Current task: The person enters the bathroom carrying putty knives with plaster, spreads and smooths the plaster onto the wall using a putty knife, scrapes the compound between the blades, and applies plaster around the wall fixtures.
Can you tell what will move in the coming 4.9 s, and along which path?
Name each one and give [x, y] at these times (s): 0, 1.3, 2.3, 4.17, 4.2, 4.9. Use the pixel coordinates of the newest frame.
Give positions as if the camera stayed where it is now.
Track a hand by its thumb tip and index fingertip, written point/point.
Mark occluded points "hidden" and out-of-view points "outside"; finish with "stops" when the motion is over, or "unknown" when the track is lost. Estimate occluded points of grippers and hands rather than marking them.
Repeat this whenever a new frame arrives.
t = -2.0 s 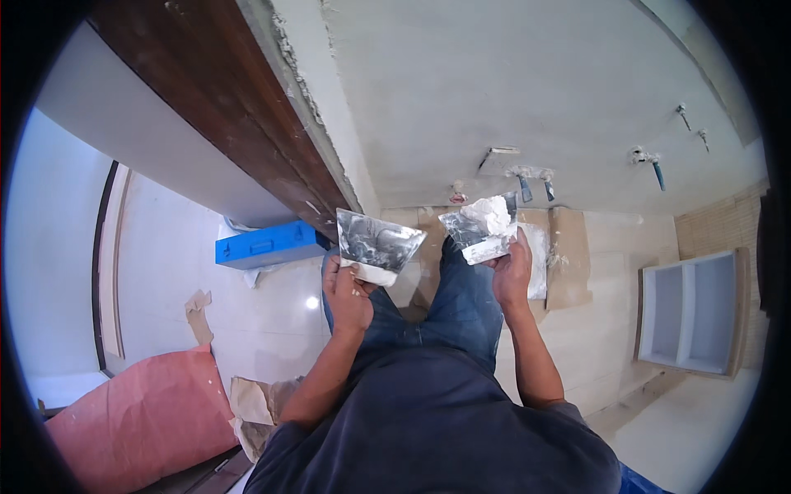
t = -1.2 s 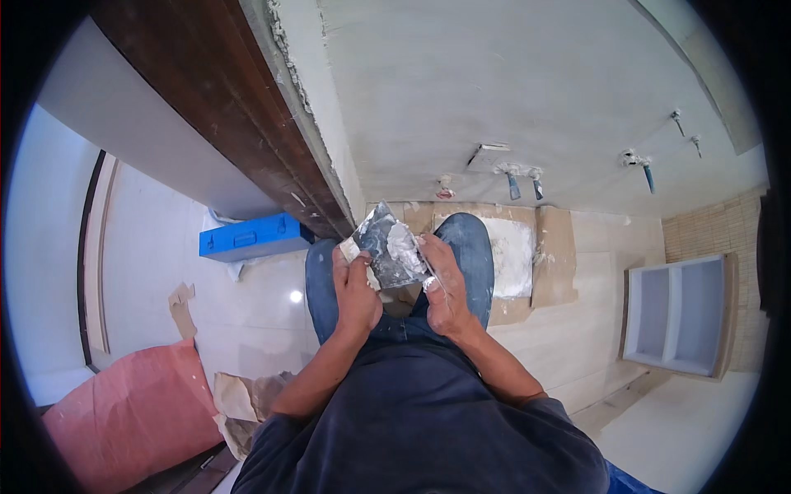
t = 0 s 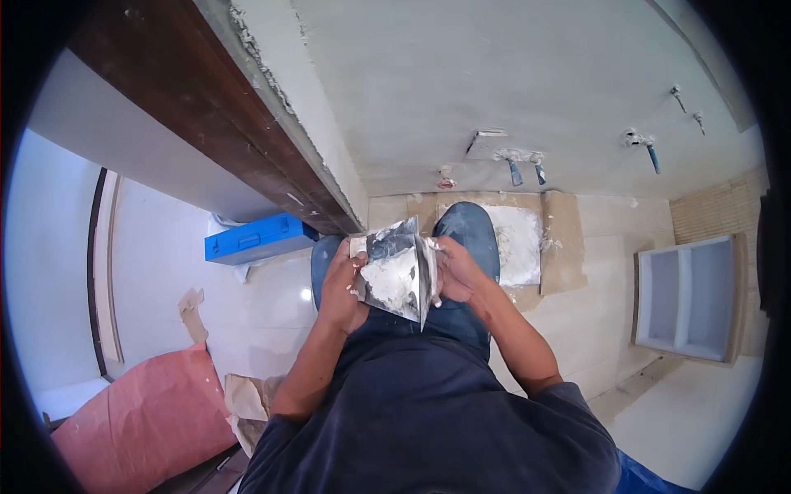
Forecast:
wide metal putty knife: [387, 268] [411, 278] [379, 266] [324, 244] [322, 244] [307, 252]
wide metal putty knife: [425, 272] [443, 254] [476, 219] [594, 153] [594, 155] [554, 178]
left hand: [363, 255]/[371, 234] [384, 262]/[392, 243] [349, 251]/[361, 232] [302, 239]/[309, 221] [297, 240]/[303, 223] [279, 241]/[290, 230]
right hand: [432, 234]/[405, 251] [450, 219]/[435, 254] [507, 212]/[470, 203] [605, 169]/[600, 152] [607, 168]/[602, 153] [560, 180]/[558, 175]

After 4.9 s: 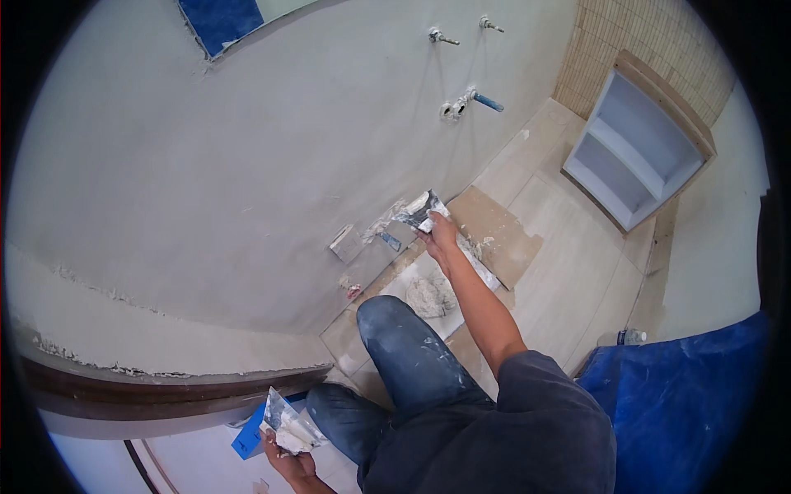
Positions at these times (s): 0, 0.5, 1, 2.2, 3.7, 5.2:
wide metal putty knife: [288, 425] [295, 425] [305, 424] [318, 429] [325, 413] [323, 416]
wide metal putty knife: [423, 211] [417, 198] [370, 229] [340, 227] [330, 209] [168, 192]
left hand: [263, 431]/[266, 417] [273, 430]/[275, 417] [285, 429]/[284, 415] [296, 432]/[295, 416] [301, 415]/[304, 400] [299, 419]/[300, 403]
right hand: [428, 208]/[424, 204] [423, 193]/[421, 190] [385, 219]/[379, 217] [331, 220]/[329, 221] [310, 207]/[331, 203] [163, 223]/[200, 189]

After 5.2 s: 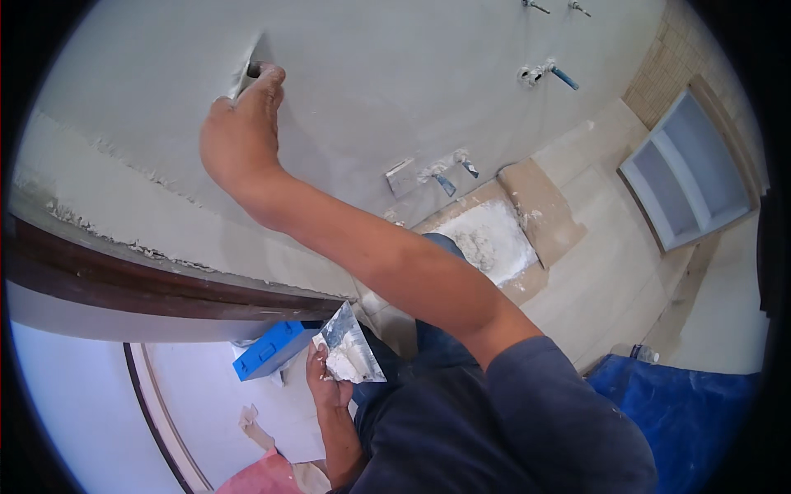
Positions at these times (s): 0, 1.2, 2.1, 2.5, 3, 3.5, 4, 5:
wide metal putty knife: [247, 72] [413, 159] [438, 162] [430, 157] [434, 145] [406, 88] [455, 167] [436, 115]
right hand: [235, 100]/[282, 78] [429, 142]/[418, 137] [448, 146]/[437, 142] [441, 139]/[429, 136] [440, 130]/[428, 131] [393, 80]/[421, 75] [459, 158]/[469, 149] [446, 105]/[437, 97]

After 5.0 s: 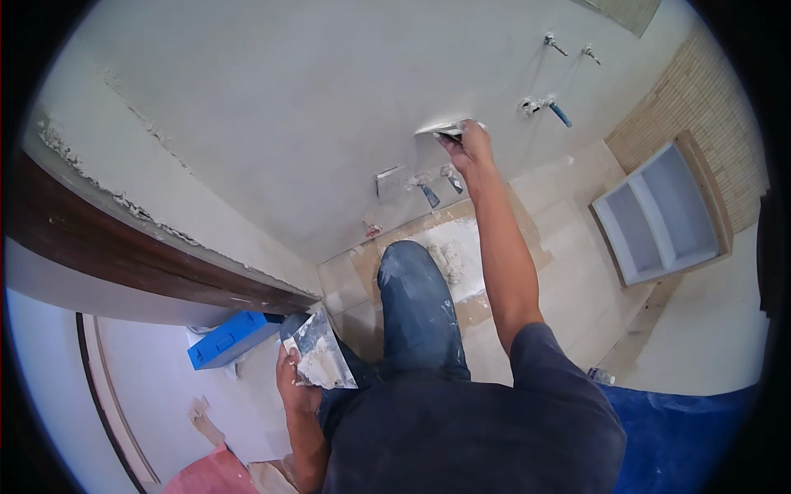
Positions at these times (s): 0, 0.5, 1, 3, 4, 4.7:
wide metal putty knife: [318, 353] [321, 352] hidden [342, 274] [349, 307] [297, 317]
wide metal putty knife: [446, 130] [432, 172] [435, 77] [438, 176] [387, 293] [421, 271]
right hand: [458, 121]/[451, 113] [444, 157]/[437, 152] [447, 59]/[438, 55] [449, 193]/[445, 173] [427, 299]/[386, 318] [443, 276]/[420, 265]

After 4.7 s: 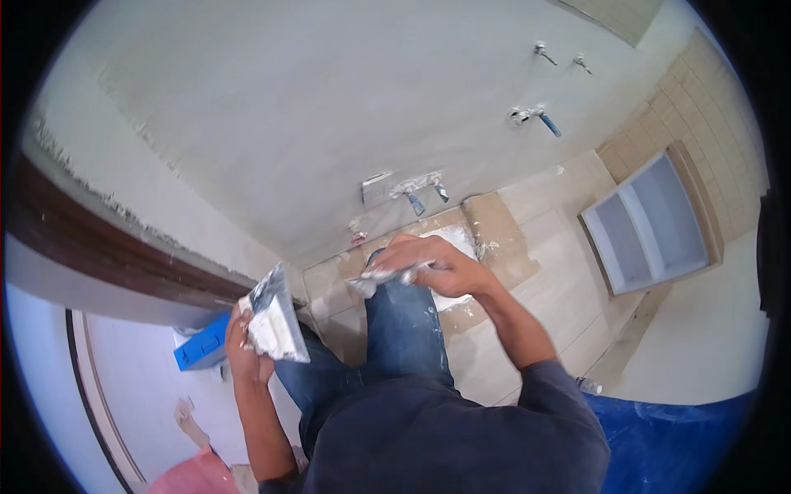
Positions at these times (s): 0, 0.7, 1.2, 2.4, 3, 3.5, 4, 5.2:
wide metal putty knife: [272, 320] [280, 345] [286, 350] [293, 352] [295, 348] [306, 342] [292, 349] [307, 346]
wide metal putty knife: [387, 277] [431, 189] [424, 179] [442, 181] [438, 147] [454, 27] [437, 180] hidden
left hand: [252, 309]/[261, 290] [258, 340]/[264, 325] [265, 344]/[270, 327] [272, 343]/[278, 329] [277, 341]/[284, 324] [285, 331]/[294, 313] [271, 340]/[278, 326] [282, 337]/[291, 321]
right hand: [409, 282]/[385, 270] [439, 187]/[434, 183] [430, 165]/[424, 162] [448, 173]/[443, 169] [449, 134]/[442, 128] outside/[448, 6] [449, 172]/[443, 167] outside

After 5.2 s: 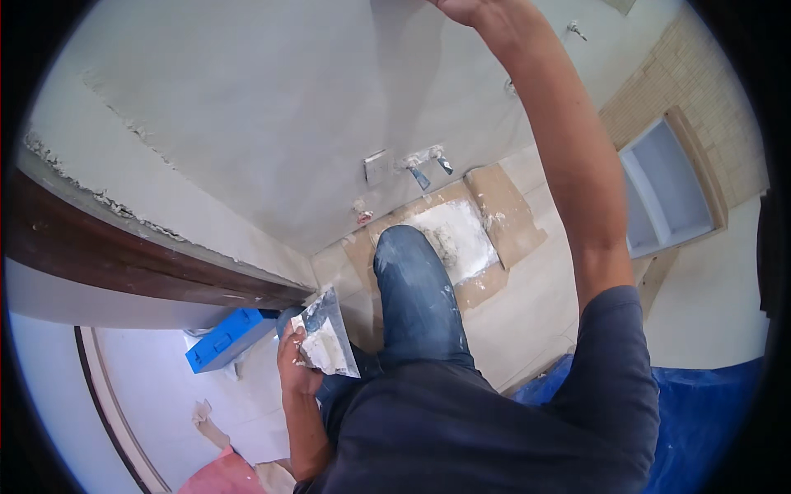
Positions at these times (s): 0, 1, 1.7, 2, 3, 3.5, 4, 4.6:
wide metal putty knife: [323, 336] [306, 334] [303, 333] [312, 331] [313, 331] [316, 329] [313, 333] [308, 335]
wide metal putty knife: hidden [439, 130] [497, 21] [462, 5] [460, 14] [465, 36] [516, 31] [525, 30]
right hand: outside [443, 118]/[439, 116] [492, 38]/[505, 13] [450, 25]/outside [469, 33]/[454, 7] [465, 53]/[460, 25] [507, 36]/[517, 26] [516, 36]/[527, 30]

